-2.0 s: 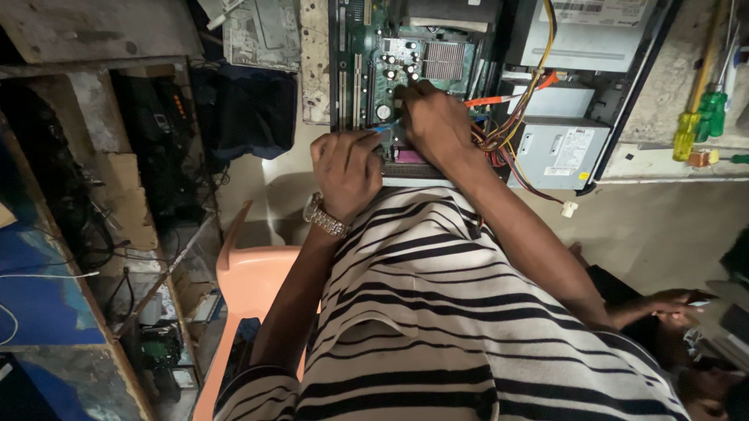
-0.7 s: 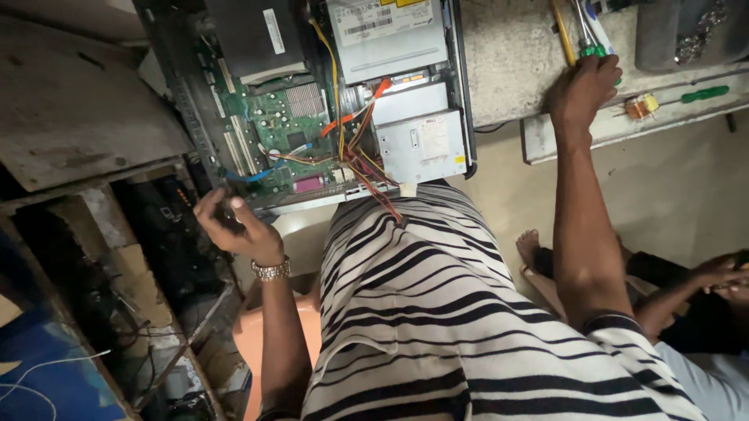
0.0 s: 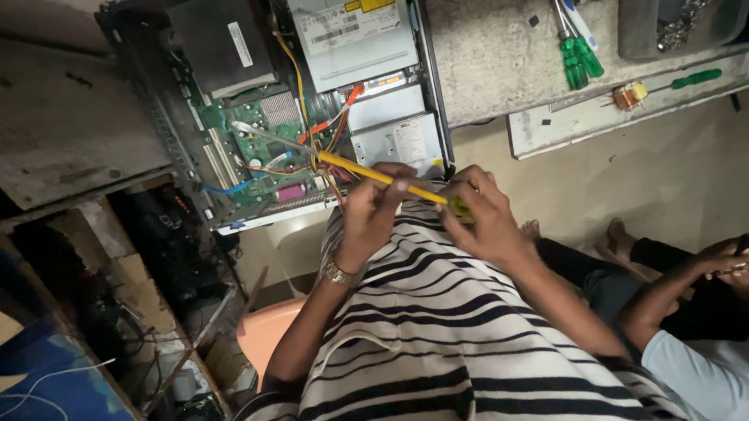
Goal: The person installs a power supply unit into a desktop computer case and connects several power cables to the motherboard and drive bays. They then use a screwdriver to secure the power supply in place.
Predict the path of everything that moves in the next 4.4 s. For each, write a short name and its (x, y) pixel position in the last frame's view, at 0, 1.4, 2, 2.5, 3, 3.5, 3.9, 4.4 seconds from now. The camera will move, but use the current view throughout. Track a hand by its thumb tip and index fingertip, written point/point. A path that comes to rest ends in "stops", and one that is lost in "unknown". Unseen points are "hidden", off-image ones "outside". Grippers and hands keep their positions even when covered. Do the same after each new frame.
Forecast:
white and blue toothbrush: (579, 21) (579, 21) hidden hidden (547, 2) (554, 5) stops
left hand: (406, 181)/(410, 172) (397, 167)/(403, 169) (399, 168)/(403, 170) (395, 165)/(402, 167) (402, 164)/(408, 165) stops
right hand: (444, 208)/(445, 196) (581, 31)/(575, 9) (575, 22)/(578, 4) outside (563, 42)/(561, 30) (588, 20)/(590, 9) (588, 24)/(593, 25) (584, 18)/(593, 15)

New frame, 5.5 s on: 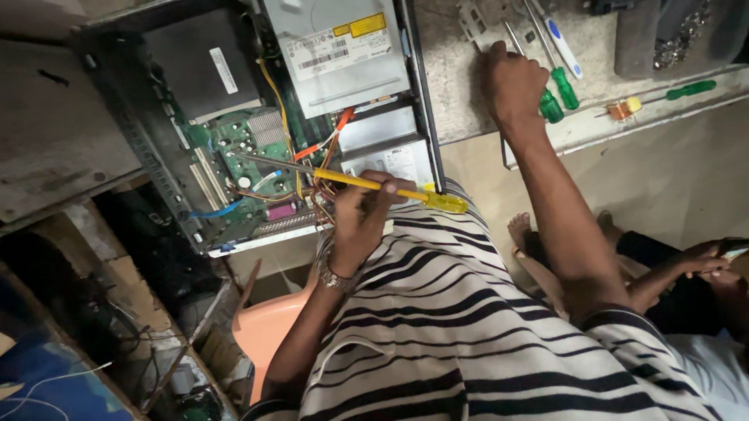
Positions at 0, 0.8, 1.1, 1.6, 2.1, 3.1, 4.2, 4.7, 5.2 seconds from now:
white and blue toothbrush: (559, 41) (559, 41) (547, 35) (529, 26) (536, 43) stops
right hand: (496, 61)/(501, 53) (558, 41)/(558, 25) (556, 18)/(554, 5) (531, 39)/(539, 32) (503, 71)/(507, 62) (527, 17)/(528, 19) unknown

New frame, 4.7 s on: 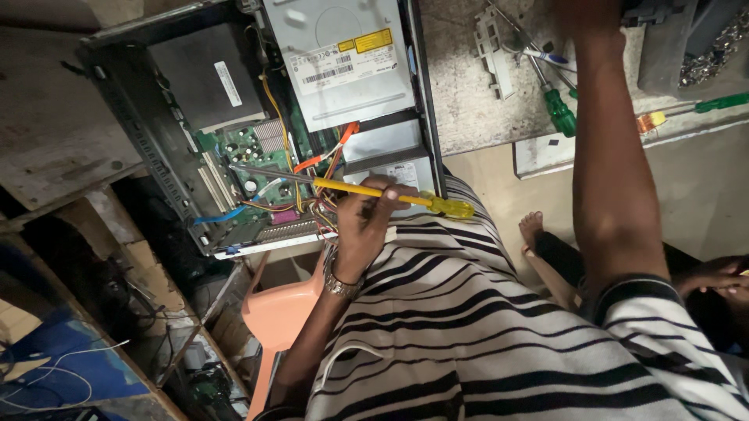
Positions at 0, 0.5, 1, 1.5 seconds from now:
long yellow screwdriver: (351, 188) (350, 189) (367, 180) (356, 187)

